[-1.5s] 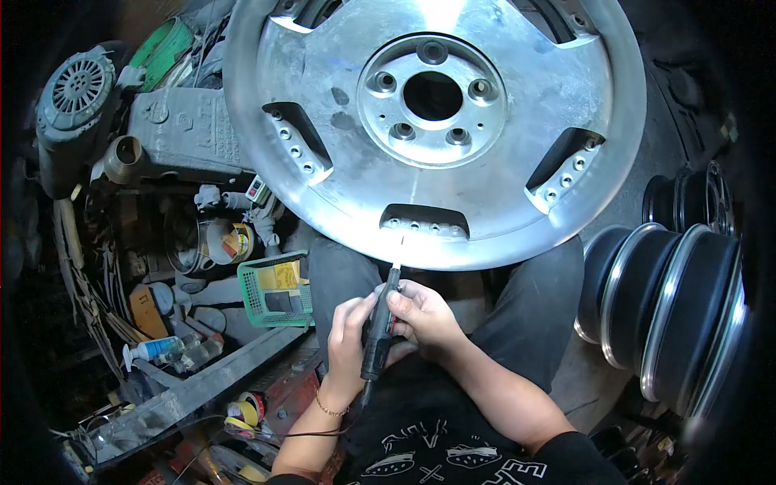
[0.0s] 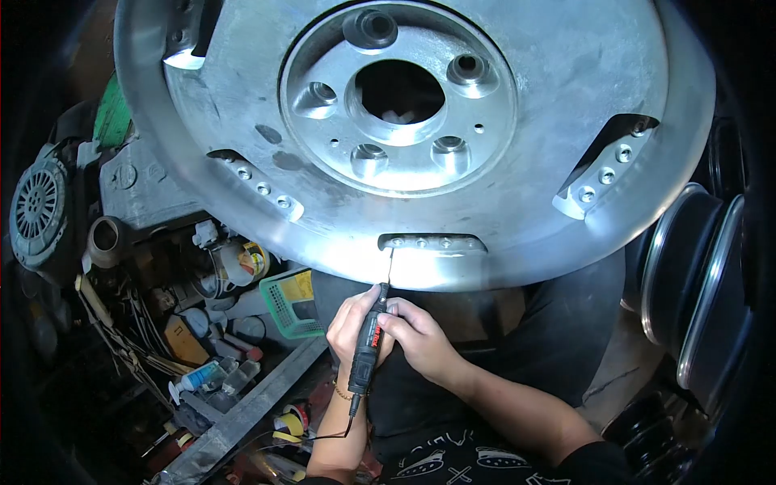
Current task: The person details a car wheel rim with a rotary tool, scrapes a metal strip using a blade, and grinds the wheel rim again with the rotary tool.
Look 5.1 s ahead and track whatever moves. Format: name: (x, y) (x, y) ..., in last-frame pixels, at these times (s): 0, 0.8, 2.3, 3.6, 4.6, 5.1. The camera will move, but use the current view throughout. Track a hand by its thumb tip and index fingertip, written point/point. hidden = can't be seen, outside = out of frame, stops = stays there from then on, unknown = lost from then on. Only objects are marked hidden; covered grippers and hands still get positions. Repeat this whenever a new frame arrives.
right hand: (379, 318)/(374, 323) (384, 317)/(380, 321) (393, 316)/(390, 325) (382, 314)/(382, 323) stops

